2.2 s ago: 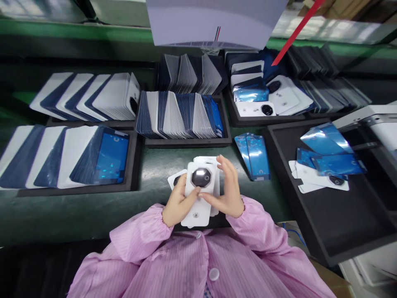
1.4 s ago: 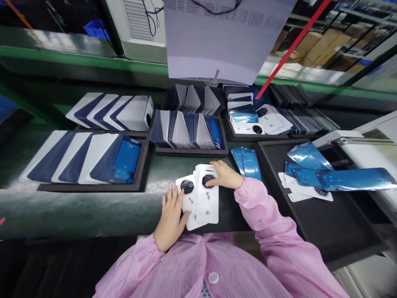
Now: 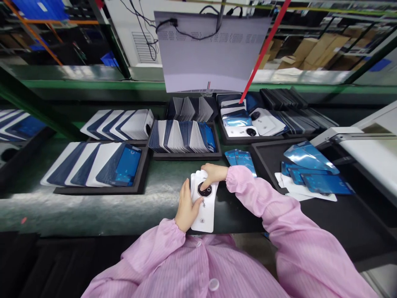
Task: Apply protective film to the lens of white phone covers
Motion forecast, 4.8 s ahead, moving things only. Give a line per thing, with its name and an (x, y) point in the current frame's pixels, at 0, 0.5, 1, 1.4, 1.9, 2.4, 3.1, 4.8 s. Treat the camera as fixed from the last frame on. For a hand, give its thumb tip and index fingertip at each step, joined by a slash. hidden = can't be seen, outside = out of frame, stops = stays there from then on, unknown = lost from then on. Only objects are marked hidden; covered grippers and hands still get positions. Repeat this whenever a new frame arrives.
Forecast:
stack of white phone covers: (203, 202) (196, 185) (195, 185) (186, 182) (121, 159) (129, 160) (119, 161) (127, 146)
white phone cover: (204, 204) (196, 189) hidden hidden hidden hidden hidden hidden
black foam tray full of phone covers: (109, 149) (109, 149) (109, 149) (109, 149) (109, 149) (109, 149) (109, 149) (118, 145)
left hand: (200, 196)/(189, 179) (183, 194)/(176, 182) (184, 194)/(175, 179) (169, 196)/(171, 188) (118, 175)/(115, 170) (126, 176)/(119, 165) (126, 173)/(114, 159) (47, 183)/(51, 182)
right hand: (202, 191)/(202, 177) (208, 186)/(210, 170) (203, 190)/(206, 169) (193, 185)/(196, 172) (134, 151)/(123, 140) (140, 150)/(124, 144) (135, 153)/(115, 145) (125, 156)/(125, 153)

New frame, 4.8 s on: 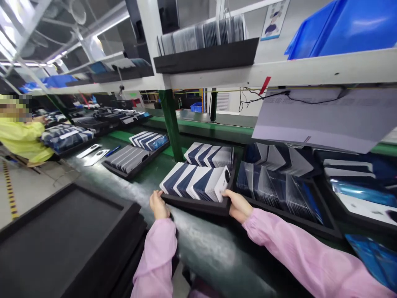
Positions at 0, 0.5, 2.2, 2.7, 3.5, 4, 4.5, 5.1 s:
stack of white phone covers: (218, 183) (225, 172) hidden hidden hidden hidden hidden hidden
black foam tray full of phone covers: (202, 175) (205, 176) hidden hidden (193, 135) stops
empty black foam tray: (65, 236) (65, 236) (65, 236) (65, 236) (65, 236) (65, 236) outside (174, 177)
left hand: (157, 190)/(157, 189) (172, 184)/(174, 181) unknown
right hand: (219, 193)/(218, 189) (234, 168)/(234, 170) unknown

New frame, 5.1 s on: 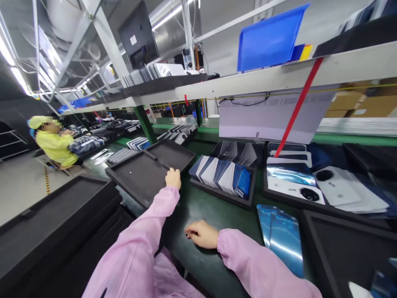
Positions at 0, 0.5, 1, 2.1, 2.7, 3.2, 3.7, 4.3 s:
empty black foam tray: (152, 168) (156, 181) (154, 177) stops
stack of white phone covers with blue backs: (280, 236) (280, 236) (280, 236) (264, 252) (218, 205) (217, 214) (204, 224) (205, 220)
white phone cover: hidden hidden hidden hidden hidden (216, 216) (205, 225) (205, 221)
left hand: (182, 174)/(179, 171) (178, 187)/(177, 186) (178, 195)/(176, 187) (244, 228)/(246, 212) (218, 222)/(222, 183) (214, 218)/(221, 193) (201, 210)/(210, 208) (205, 208)/(209, 197)
right hand: (193, 235)/(182, 235) (193, 236)/(183, 234) (194, 254)/(191, 240) (252, 264)/(276, 264) (203, 226)/(219, 196) (207, 227)/(205, 217) (209, 241)/(193, 225) (201, 235)/(196, 233)

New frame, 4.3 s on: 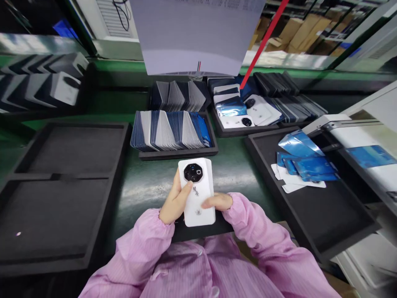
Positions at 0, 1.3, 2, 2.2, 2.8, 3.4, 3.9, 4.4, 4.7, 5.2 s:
stack of white phone covers with blue backs: (197, 192) (185, 189) (184, 188) (183, 188) (184, 188) (184, 188) (185, 200) (182, 190) (188, 194) (192, 196)
white phone cover: (197, 192) (186, 190) (185, 189) (185, 189) (185, 189) (185, 189) (197, 194) (205, 191) (205, 172) (205, 172)
white phone cover: hidden hidden hidden hidden hidden hidden hidden (183, 191) (189, 195) (192, 197)
left hand: (192, 181)/(186, 164) (185, 179)/(179, 163) (184, 180)/(175, 162) (183, 181)/(174, 162) (183, 182)/(173, 163) (183, 180)/(174, 164) (192, 185)/(186, 169) (180, 176)/(173, 162) (189, 185)/(180, 166) (192, 187)/(184, 168)
right hand: (201, 209)/(191, 208) (192, 190)/(188, 191) (193, 197)/(188, 198) (193, 197)/(188, 197) (193, 198)/(188, 197) (194, 188)/(187, 180) (203, 171)/(205, 160) (207, 171)/(210, 165) (199, 175)/(201, 169) (199, 177)/(201, 178)

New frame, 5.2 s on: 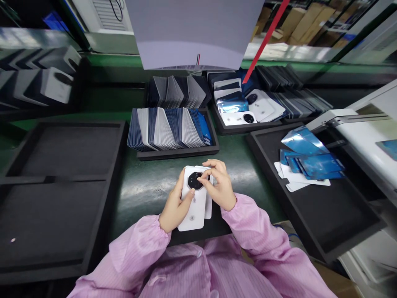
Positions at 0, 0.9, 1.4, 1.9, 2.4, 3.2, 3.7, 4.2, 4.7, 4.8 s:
stack of white phone covers with blue backs: (194, 198) (196, 201) (191, 196) (191, 195) (191, 194) (190, 202) (185, 191) (192, 196) stops
white phone cover: (194, 198) (196, 201) (191, 196) (191, 195) (191, 194) (197, 199) (208, 185) (206, 197) stops
white phone cover: hidden hidden hidden hidden hidden hidden (185, 191) (192, 196) stops
left hand: (193, 188)/(185, 168) (195, 189)/(186, 168) (189, 184)/(180, 164) (188, 185)/(179, 165) (188, 187)/(179, 165) (193, 189)/(186, 169) (178, 180)/(169, 163) (192, 192)/(186, 168) stops
right hand: (200, 177)/(202, 179) (203, 176)/(203, 179) (195, 200)/(192, 202) (196, 205)/(192, 208) (196, 205)/(192, 207) (202, 178)/(205, 162) (212, 169)/(214, 162) (201, 177)/(204, 173) (202, 177)/(205, 174) (203, 176)/(206, 176)

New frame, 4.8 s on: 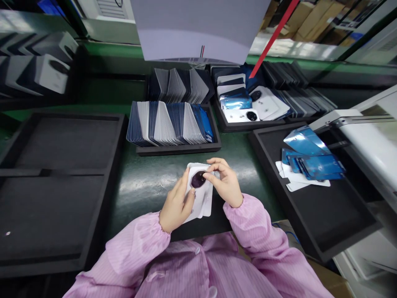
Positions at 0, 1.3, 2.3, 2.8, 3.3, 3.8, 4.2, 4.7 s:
stack of white phone covers with blue backs: (195, 193) (190, 192) (191, 193) (188, 200) (188, 195) (193, 197) (197, 194) (194, 196)
white phone cover: (195, 193) (189, 192) (190, 192) (201, 193) (209, 186) (208, 201) stops
left hand: (193, 191)/(189, 166) (184, 183)/(174, 162) (185, 186)/(175, 164) (193, 187)/(186, 167) (182, 180)/(171, 163) (192, 189)/(184, 166) (195, 193)/(190, 170) (192, 189)/(182, 166)
right hand: (204, 174)/(207, 173) (199, 203)/(195, 203) (199, 200)/(194, 203) (210, 172)/(219, 154) (209, 170)/(213, 156) (207, 175)/(209, 171) (204, 176)/(208, 175) (201, 187)/(203, 189)

